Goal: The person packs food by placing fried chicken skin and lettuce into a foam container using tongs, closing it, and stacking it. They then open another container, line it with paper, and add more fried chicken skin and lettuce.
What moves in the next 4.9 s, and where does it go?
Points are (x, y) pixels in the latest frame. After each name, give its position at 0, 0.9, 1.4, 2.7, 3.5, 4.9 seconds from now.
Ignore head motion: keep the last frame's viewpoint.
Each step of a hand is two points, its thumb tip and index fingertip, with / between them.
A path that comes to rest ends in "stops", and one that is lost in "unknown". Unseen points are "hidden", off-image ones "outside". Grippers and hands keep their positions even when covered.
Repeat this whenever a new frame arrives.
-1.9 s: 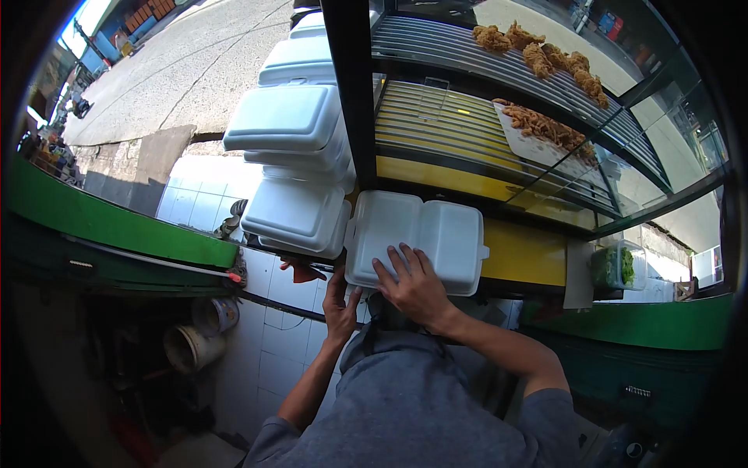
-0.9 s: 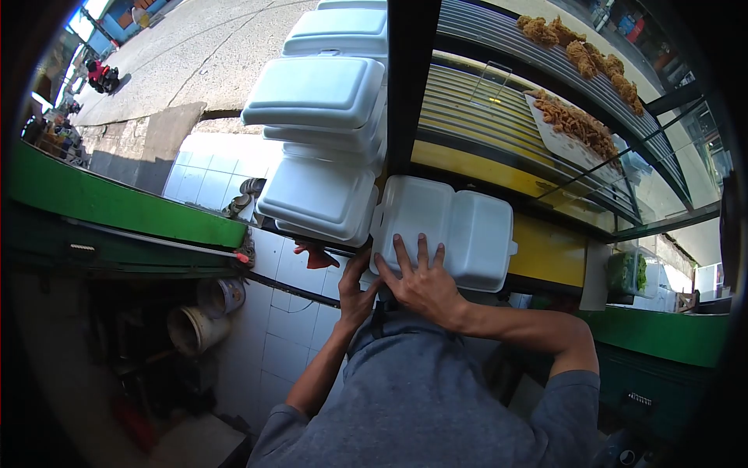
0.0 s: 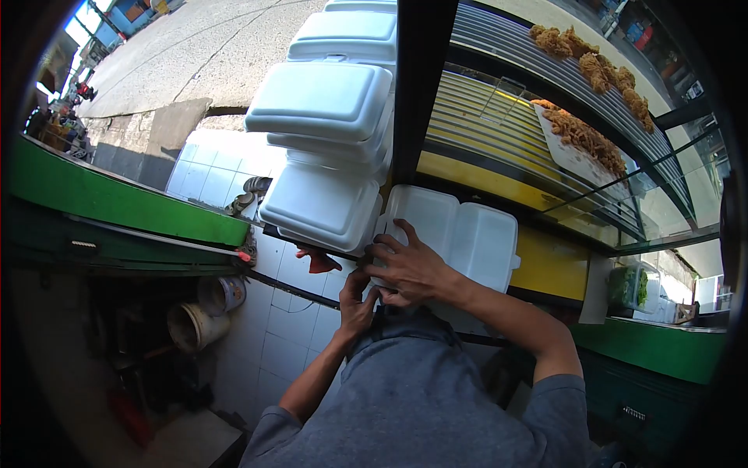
white foam clamshell container: (450, 242) (450, 243) (450, 245) (453, 247) (454, 247) (572, 283)
left hand: (378, 289)/(370, 273) (365, 270)/(373, 259) (375, 275)/(372, 250) (372, 280)/(389, 273) (385, 289)/(391, 267) (537, 279)/(534, 250)
right hand: (386, 291)/(366, 269) (379, 288)/(382, 259) (381, 292)/(380, 276) (388, 296)/(386, 267) (393, 299)/(387, 270) (613, 290)/(618, 275)

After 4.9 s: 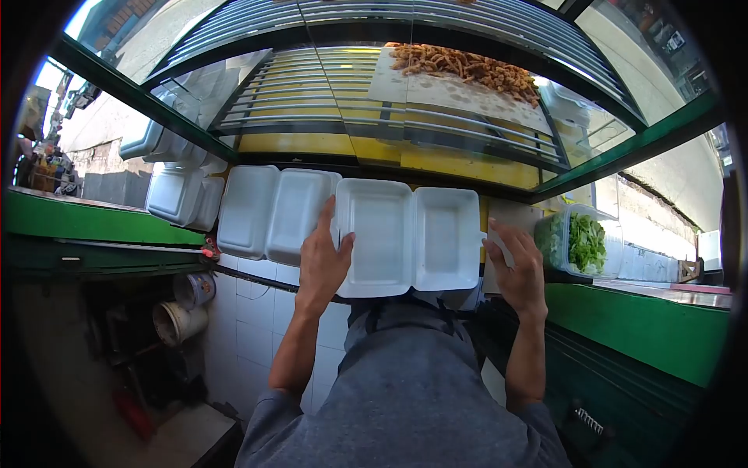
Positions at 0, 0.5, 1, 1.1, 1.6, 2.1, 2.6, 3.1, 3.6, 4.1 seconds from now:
white foam clamshell container: (410, 238) (427, 231) (435, 238) (428, 238) (418, 230) (418, 231) (433, 233) (418, 236) stops
brown paper sheet: (510, 232) (510, 232) (510, 232) (510, 232) (510, 232) (513, 245) (525, 244) (460, 245) (442, 236) (444, 235)
left hand: (350, 235)/(333, 202) (349, 216)/(339, 211) (384, 218)/(361, 185) (391, 223)/(368, 186) (403, 280)/(422, 256) (433, 294)/(423, 256) (457, 281)/(449, 238) (449, 244)/(429, 214) (437, 238)/(427, 194) (455, 262)/(448, 213)
right hand: (487, 246)/(494, 222) (485, 251)/(492, 236) (495, 254)/(498, 242) (489, 257)/(492, 246) (490, 249)/(503, 235) (495, 231)/(505, 224) (539, 234)/(536, 232) (499, 237)/(500, 241) (474, 228)/(480, 232) (468, 234)/(477, 236)

